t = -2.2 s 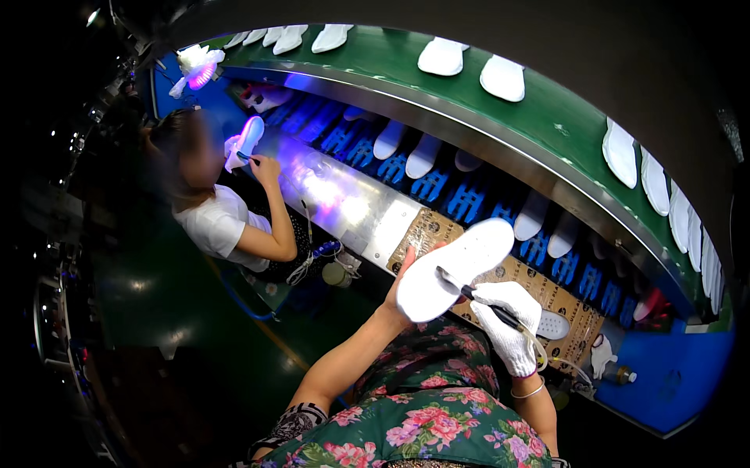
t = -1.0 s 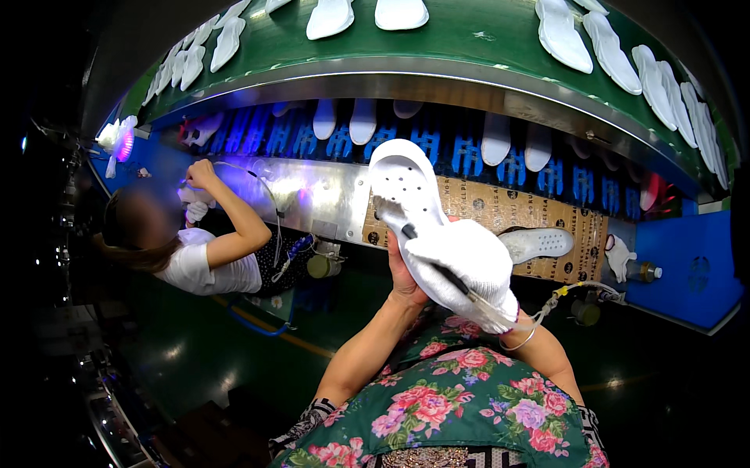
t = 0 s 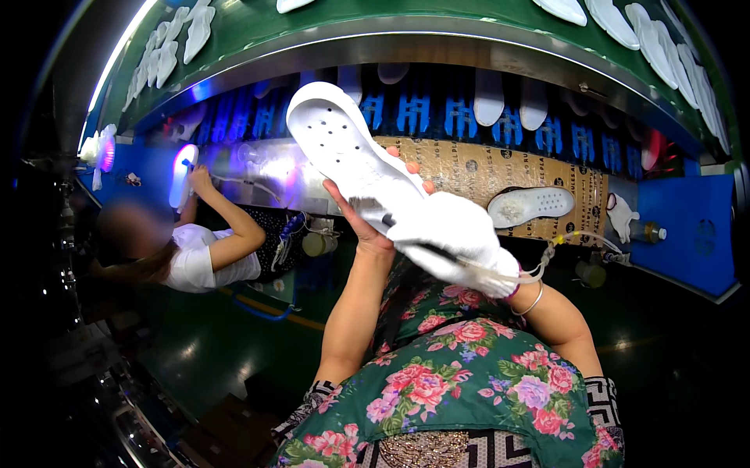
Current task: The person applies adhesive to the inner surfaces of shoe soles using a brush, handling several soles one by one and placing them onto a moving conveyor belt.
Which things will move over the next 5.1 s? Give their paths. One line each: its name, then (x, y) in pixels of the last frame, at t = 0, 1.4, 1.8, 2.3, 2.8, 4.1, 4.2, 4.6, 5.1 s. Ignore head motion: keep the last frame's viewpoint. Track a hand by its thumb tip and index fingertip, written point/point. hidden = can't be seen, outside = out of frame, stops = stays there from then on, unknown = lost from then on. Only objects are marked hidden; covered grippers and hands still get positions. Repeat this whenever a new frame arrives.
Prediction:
black-handled glue brush with feed tube: (410, 235) (411, 231) (391, 248) (395, 227) (420, 134) (442, 181) (445, 180) (454, 186) (450, 185)
white perforated shoe sole: (363, 170) (393, 160) (373, 154) (346, 145) (380, 181) (250, 21) stops
white perforated shoe sole: (197, 35) (197, 35) (197, 35) (197, 35) (197, 35) (197, 35) (197, 35) (200, 53) (210, 173)
left hand: (318, 182)/(382, 145) (336, 152)/(426, 146) (318, 142)/(399, 123) (304, 140)/(376, 116) (351, 176)/(404, 162) (279, 20)/(241, 20) (278, 13)/(250, 16) (217, 60)/(210, 63) (186, 232)/(177, 222)
right hand: (410, 244)/(400, 235) (413, 252)/(403, 242) (396, 267)/(384, 256) (393, 250)/(385, 239) (417, 151)/(408, 139) (450, 177)/(448, 169) (453, 177)/(452, 169) (461, 181)/(458, 175) (458, 182)/(452, 172)

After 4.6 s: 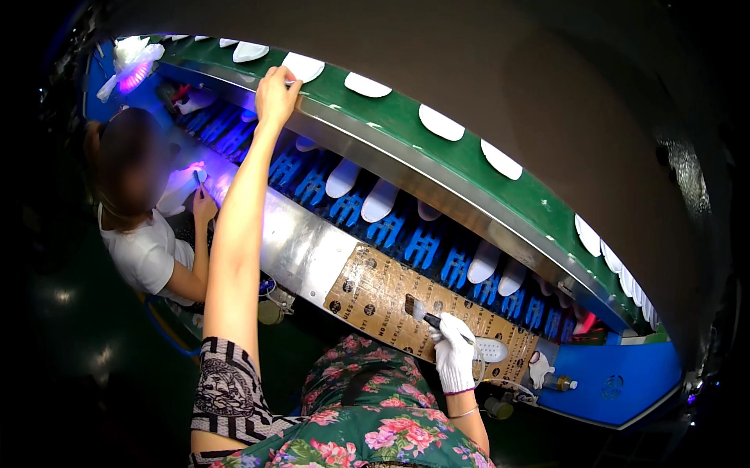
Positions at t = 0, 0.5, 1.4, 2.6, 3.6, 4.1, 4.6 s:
black-handled glue brush with feed tube: (437, 323) (447, 328) (464, 362) (452, 339) (421, 363) (395, 375) (392, 376)
white perforated shoe sole: (302, 67) (239, 203) (420, 361) (401, 323) (357, 288) (377, 281) (410, 291)
left hand: (297, 81)/(288, 77) (176, 244)/(170, 225) (377, 329)/(440, 364) (355, 299)/(406, 292) (300, 280)/(385, 292) (317, 254)/(397, 279) (367, 248)/(412, 272)
right hand: (446, 322)/(443, 316) (455, 328)/(451, 318) (460, 368)/(463, 356) (439, 352)/(445, 339) (407, 373)/(411, 365) (391, 381)/(393, 373) (389, 381)/(389, 375)

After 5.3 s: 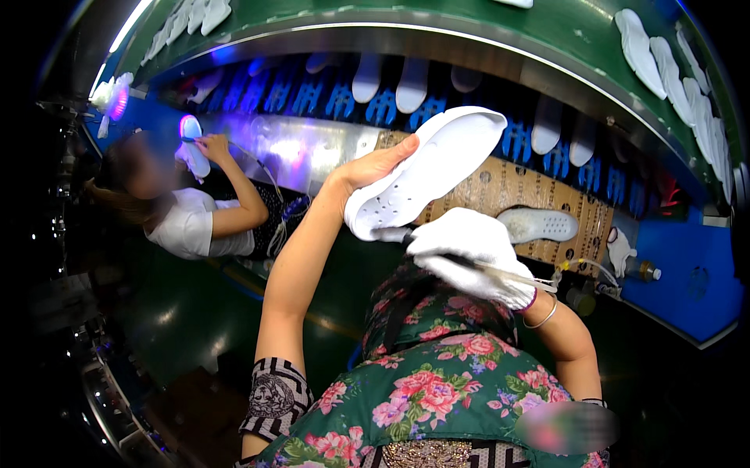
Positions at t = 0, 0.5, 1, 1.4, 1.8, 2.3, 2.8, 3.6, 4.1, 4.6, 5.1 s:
black-handled glue brush with feed tube: (434, 245) (518, 149) (495, 175) (476, 187) (475, 192) (434, 209) (434, 215) (400, 247) (405, 247) (394, 237) (379, 236)
white perforated shoe sole: (424, 171) (391, 8) (448, 167) (445, 199) (432, 193) (409, 164) (384, 153) (362, 141) (387, 142) (396, 143) (366, 128)
left hand: (413, 130)/(439, 155) (342, 12)/outside (379, 184)/(449, 163) (408, 212)/(458, 185) (393, 206)/(446, 181) (366, 182)/(430, 148) (334, 176)/(410, 136) (313, 156)/(395, 137) (305, 150)/(408, 132) (318, 130)/(403, 112) (304, 127)/(385, 104)
right hand: (427, 260)/(421, 251) (537, 154)/(523, 134) (495, 188)/(499, 163) (463, 220)/(466, 186) (458, 214)/(462, 196) (433, 225)/(430, 200) (425, 233)/(426, 215) (401, 255)/(391, 244) (399, 263)/(394, 250) (390, 256)/(383, 244) (378, 248)/(374, 232)

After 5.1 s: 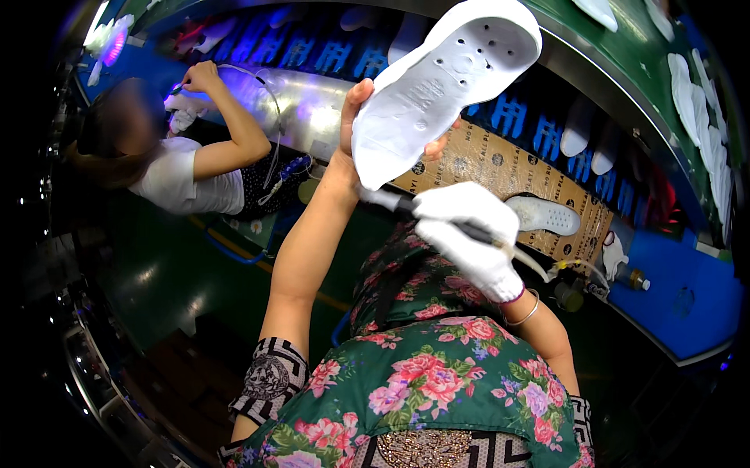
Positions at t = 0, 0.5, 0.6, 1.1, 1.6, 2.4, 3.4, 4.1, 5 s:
black-handled glue brush with feed tube: (428, 215) (483, 112) (475, 111) (516, 152) (501, 161) (495, 163) (499, 195) (490, 170) (448, 196)
white perforated shoe sole: (434, 94) (423, 141) (420, 139) outside outside outside stops
white perforated shoe sole: outside outside outside outside outside outside (456, 221) (475, 182) (406, 148)
left hand: (355, 78)/(444, 72) (383, 134)/(436, 130) (381, 137)/(434, 129) (242, 12)/outside outside (226, 20)/(220, 23) (399, 173)/(479, 200) (424, 148)/(483, 147) (337, 131)/(427, 122)
right hand: (424, 228)/(425, 210) (475, 128)/(474, 116) (472, 126)/(471, 114) (528, 156)/(528, 144) (514, 163)/(512, 154) (510, 162)/(507, 155) (499, 203)/(500, 183) (487, 190)/(486, 171) (441, 205)/(441, 186)

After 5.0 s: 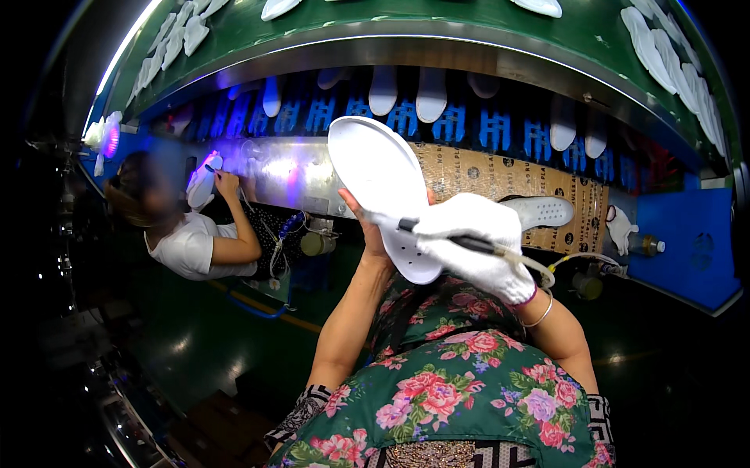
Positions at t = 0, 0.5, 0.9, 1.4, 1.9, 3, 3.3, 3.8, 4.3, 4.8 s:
black-handled glue brush with feed tube: (431, 232) (407, 240) (399, 252) (408, 237) (408, 228) (452, 156) (448, 171) (439, 176) (417, 185) (414, 207)
white perforated shoe sole: (387, 197) (357, 171) (342, 169) (351, 152) (374, 149) (413, 139) (414, 173) (411, 177) (392, 157) (374, 140)
left hand: (327, 193)/(406, 163) (300, 194)/(389, 169) (283, 186)/(368, 161) (289, 150)/(379, 129) (320, 124)/(413, 132) (354, 168)/(413, 134) (366, 191)/(428, 165) (378, 198)/(430, 173) (355, 184)/(409, 152) (331, 175)/(397, 135)
right hand: (427, 241)/(421, 225) (409, 255)/(397, 243) (400, 265)/(389, 256) (403, 251)/(400, 236) (403, 241)/(399, 228) (456, 161)/(458, 138) (439, 184)/(445, 162) (431, 194)/(433, 168) (413, 206)/(411, 186) (411, 214)/(410, 193)

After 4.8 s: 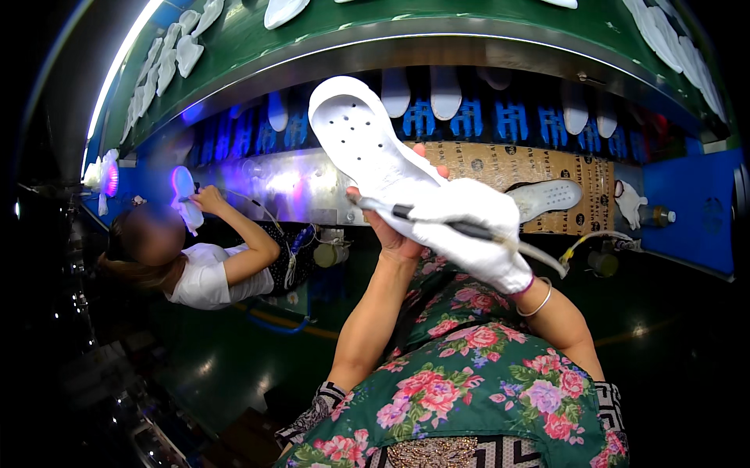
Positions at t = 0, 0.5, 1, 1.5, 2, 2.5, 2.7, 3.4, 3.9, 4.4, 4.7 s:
black-handled glue brush with feed tube: (427, 219) (425, 234) (412, 269) (414, 267) (414, 250) (399, 262) (403, 244) (445, 189) (461, 190) (466, 189) (470, 192)
white perforated shoe sole: (377, 161) (368, 159) (363, 155) (387, 157) (393, 152) (368, 139) (364, 144) (334, 182) (221, 56) (233, 42) (220, 54)
left hand: (338, 192)/(399, 141) (326, 184)/(396, 144) (311, 181)/(381, 137) (311, 166)/(408, 144) (306, 157)/(404, 134) (298, 155)/(388, 130) (303, 157)/(380, 129) (288, 205)/(349, 163) (211, 73)/(244, 52) (241, 33)/(213, 39) (226, 38)/(205, 44)
right hand: (424, 226)/(420, 205) (422, 248)/(414, 237) (416, 275)/(410, 262) (416, 278)/(409, 267) (413, 265)/(407, 253) (401, 273)/(394, 263) (401, 260)/(395, 247) (453, 197)/(451, 185) (472, 187)/(470, 178) (471, 187)/(472, 178) (476, 189)/(476, 180)

